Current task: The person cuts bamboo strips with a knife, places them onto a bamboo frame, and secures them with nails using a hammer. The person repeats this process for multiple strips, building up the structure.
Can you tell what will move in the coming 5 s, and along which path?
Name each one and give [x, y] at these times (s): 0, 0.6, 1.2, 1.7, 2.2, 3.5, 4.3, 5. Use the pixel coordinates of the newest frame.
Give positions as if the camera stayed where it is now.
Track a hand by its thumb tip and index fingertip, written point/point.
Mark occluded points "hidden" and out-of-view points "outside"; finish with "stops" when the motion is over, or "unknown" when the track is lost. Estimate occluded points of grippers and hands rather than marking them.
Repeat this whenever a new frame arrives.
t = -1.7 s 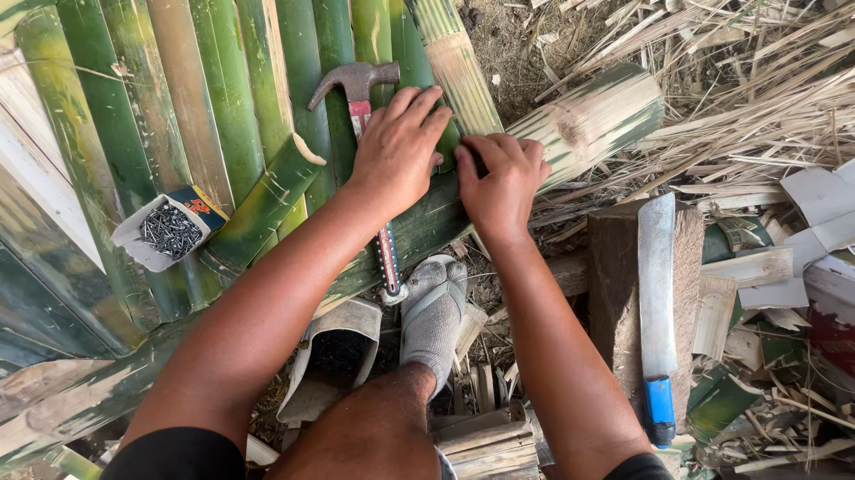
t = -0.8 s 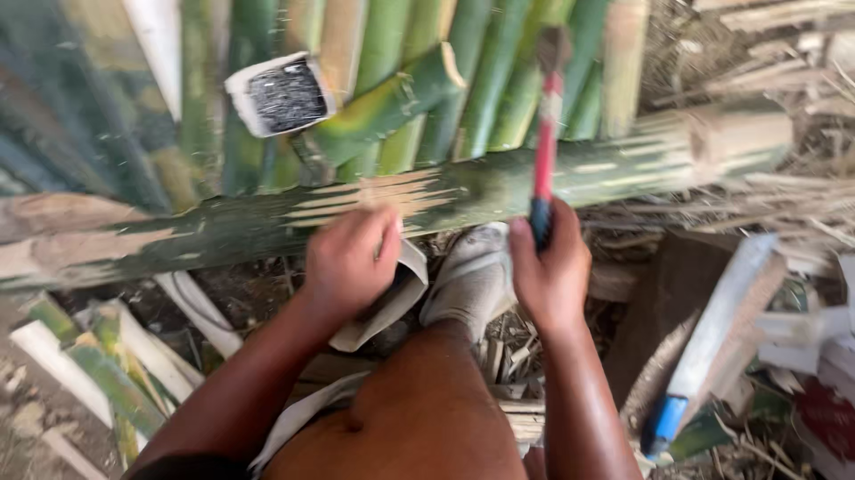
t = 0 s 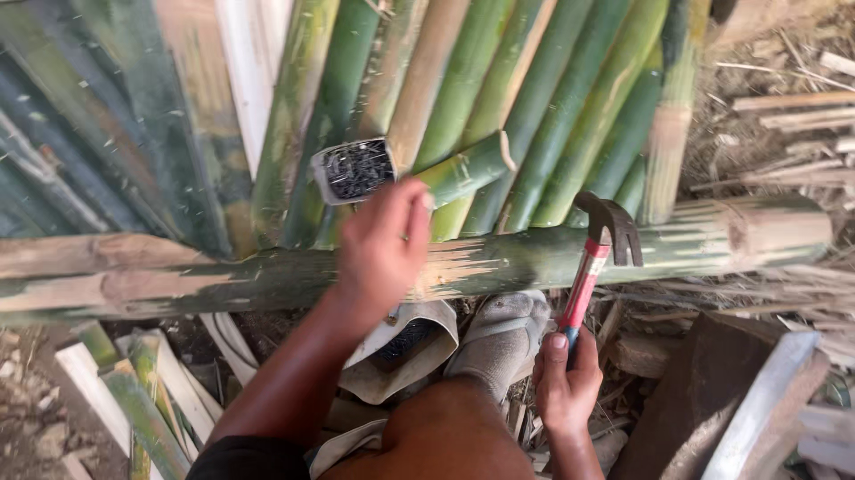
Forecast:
red-handled claw hammer: [583, 287] [616, 311] [626, 307] [625, 307] [622, 302] [664, 300] [683, 200] [681, 202]
small green bamboo strip: hidden [608, 218] [607, 212] [604, 211] [604, 212] [631, 176] [636, 118] [636, 119]
left hand: [424, 200]/[420, 189] [606, 205]/[612, 204] [594, 213]/[596, 213] [597, 212]/[595, 212] [594, 210]/[594, 212] [628, 155]/[634, 154] [617, 128]/[598, 118] [618, 127]/[598, 119]
right hand: [556, 334]/[555, 321] [584, 352]/[570, 349] [595, 350]/[589, 343] [590, 350]/[593, 339] [586, 348]/[586, 347] [622, 341]/[615, 341] [644, 255]/[633, 264] [634, 251]/[619, 265]

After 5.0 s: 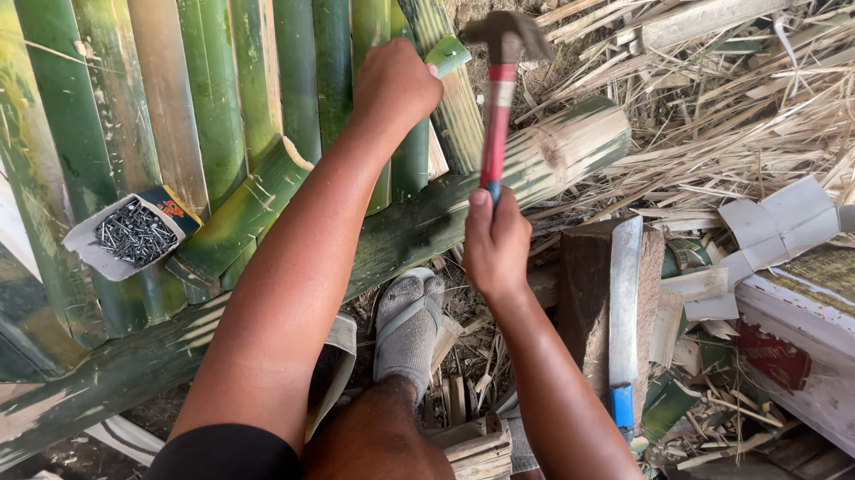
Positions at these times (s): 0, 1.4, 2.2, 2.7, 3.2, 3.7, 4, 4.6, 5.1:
red-handled claw hammer: [497, 131] [507, 143] [531, 254] [534, 251] [483, 256] [481, 287] [477, 266] [512, 304] [562, 367]
small green bamboo strip: [448, 56] [448, 47] [445, 158] [438, 155] [442, 152] [448, 149] [452, 151] [448, 154] [412, 150]
left hand: [432, 70]/[413, 68] [428, 68]/[408, 69] [431, 145]/[445, 146] [440, 192]/[441, 132] [435, 189]/[443, 138] [435, 184]/[444, 134] [436, 185]/[446, 135] [438, 187]/[447, 132] [441, 148]/[438, 141]
right hand: [478, 194]/[476, 210] [478, 193]/[482, 205] [500, 285]/[491, 294] [497, 287]/[490, 299] [484, 294]/[487, 291] [488, 304]/[487, 298] [489, 285]/[492, 284] [502, 332]/[503, 339] [493, 350]/[495, 350]

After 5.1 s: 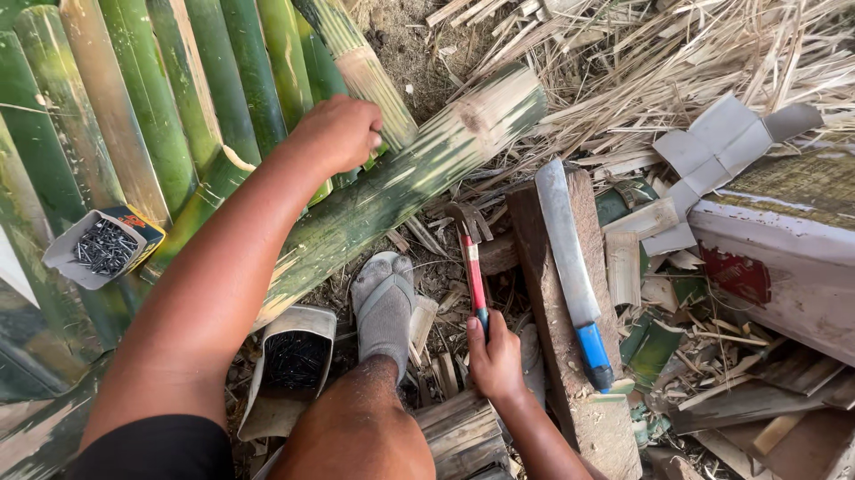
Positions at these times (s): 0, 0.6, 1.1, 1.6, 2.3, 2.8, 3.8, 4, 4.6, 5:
red-handled claw hammer: [476, 280] [420, 176] [391, 148] [390, 147] [445, 155] [323, 217] [413, 171] stops
small green bamboo strip: [373, 156] [432, 259] [434, 254] [442, 256] [428, 216] stops
left hand: [376, 137]/[374, 133] [427, 254]/[433, 248] [421, 252]/[427, 247] [426, 255]/[432, 247] [380, 165]/[383, 156] [84, 219]/[60, 192] outside outside outside outside
right hand: [472, 318]/[477, 320] [457, 239]/[460, 193] [456, 201]/[434, 150] [451, 190]/[435, 141] [507, 184]/[497, 156] [361, 260]/[367, 228] outside/[603, 458] outside outside outside

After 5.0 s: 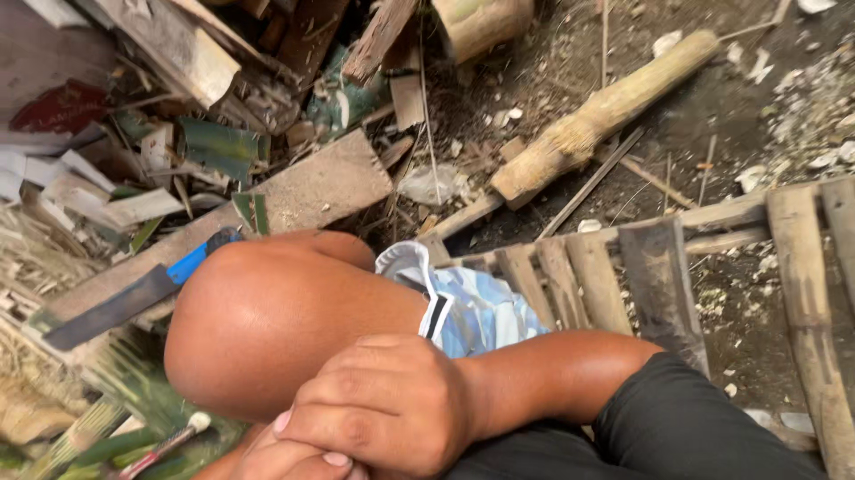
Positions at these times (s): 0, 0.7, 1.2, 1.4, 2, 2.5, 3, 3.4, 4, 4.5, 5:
flattened white and yellow cardboard box: [127, 152] [127, 152] [127, 152] [127, 152] [127, 152] [127, 152] [122, 134] [128, 193] [142, 235] stops
dark green rectangular bamboo piece: [222, 147] [222, 147] [290, 134] [316, 129] [286, 139] [286, 139] hidden hidden hidden hidden hidden
bunch of pale and green bamboo offcuts: hidden [166, 174] [166, 174] [166, 174] [170, 199] [171, 173] [243, 114] [235, 115] [260, 139] stops
pointed dark green bamboo piece: hidden hidden hidden hidden hidden hidden [179, 190] [198, 189] [221, 189] [194, 195] [163, 188]
left hand: [339, 437]/[331, 429] [155, 358]/[142, 344] [244, 215]/[250, 206] [242, 220]/[248, 211] [215, 222]/[204, 220] [185, 174]/[190, 186] [217, 146]/[216, 124] [177, 184]/[173, 180] [203, 208]/[198, 197] [164, 215]/[159, 207] [164, 215]/[171, 195]
right hand: [313, 447]/[289, 414] [235, 294]/[195, 279] [321, 156]/[309, 120] [333, 144]/[333, 120] [212, 193]/[176, 161] [225, 180]/[214, 159] [240, 128]/[233, 106] [223, 125]/[196, 109] [222, 172]/[204, 163] [207, 175]/[204, 164] [186, 210]/[160, 219]

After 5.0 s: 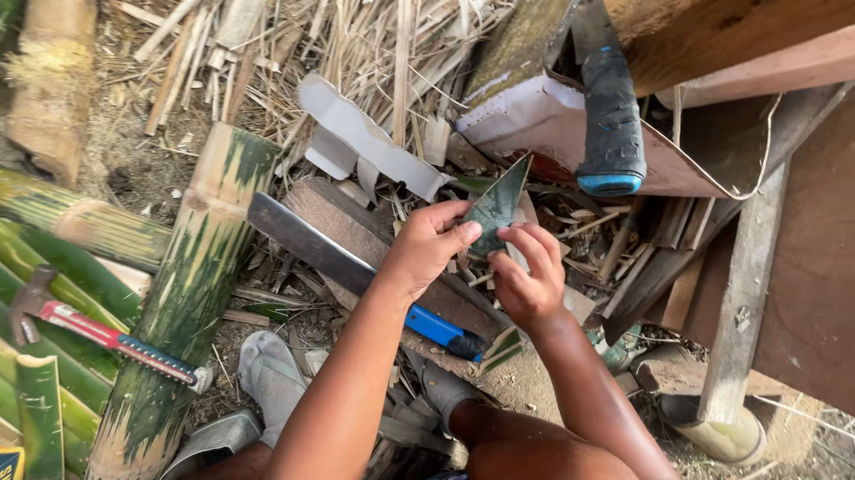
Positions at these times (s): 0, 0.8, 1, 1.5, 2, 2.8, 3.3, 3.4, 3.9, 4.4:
blue-handled machete: [358, 276] [358, 276] [358, 276] [358, 276] [470, 279] [408, 296] [463, 297] [509, 314] [648, 386] [687, 392]
pointed dark green bamboo piece: [497, 204] [499, 210] [485, 219] [426, 227] [316, 304] [376, 264] [374, 253] [389, 226] [426, 212] [426, 212]
left hand: [477, 227]/[488, 212] [488, 229]/[493, 211] [480, 227]/[484, 214] [424, 239]/[404, 205] [271, 334]/[270, 324] [362, 316]/[364, 304] [345, 298]/[339, 274] [356, 271]/[317, 226] [535, 278]/[568, 258] [513, 259]/[511, 249]
right hand: [501, 255]/[496, 251] [511, 248]/[500, 228] [513, 248]/[502, 234] [481, 277]/[487, 263] [543, 369]/[557, 357] [417, 402]/[437, 375] [463, 416]/[481, 399] [526, 448]/[554, 426] outside outside

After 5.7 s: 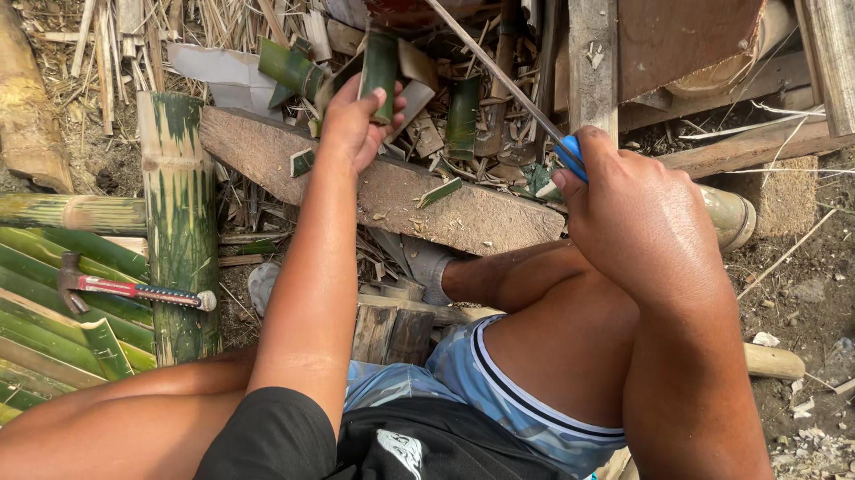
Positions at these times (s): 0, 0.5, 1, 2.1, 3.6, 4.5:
blue-handled machete: [514, 91] [488, 100] [344, 140] [274, 167] [273, 128] [285, 160]
short green bamboo slat: [379, 75] [338, 107] [279, 215] [282, 195] [286, 197] [307, 209]
left hand: [382, 92]/[385, 75] [332, 115]/[320, 97] [267, 188]/[279, 195] [285, 229]/[281, 228] [293, 228]/[289, 226] [310, 233]/[303, 232]
right hand: [563, 178]/[589, 154] [544, 188]/[571, 171] [411, 214]/[431, 195] [325, 236]/[340, 218] [309, 221]/[328, 216] [321, 228]/[341, 220]

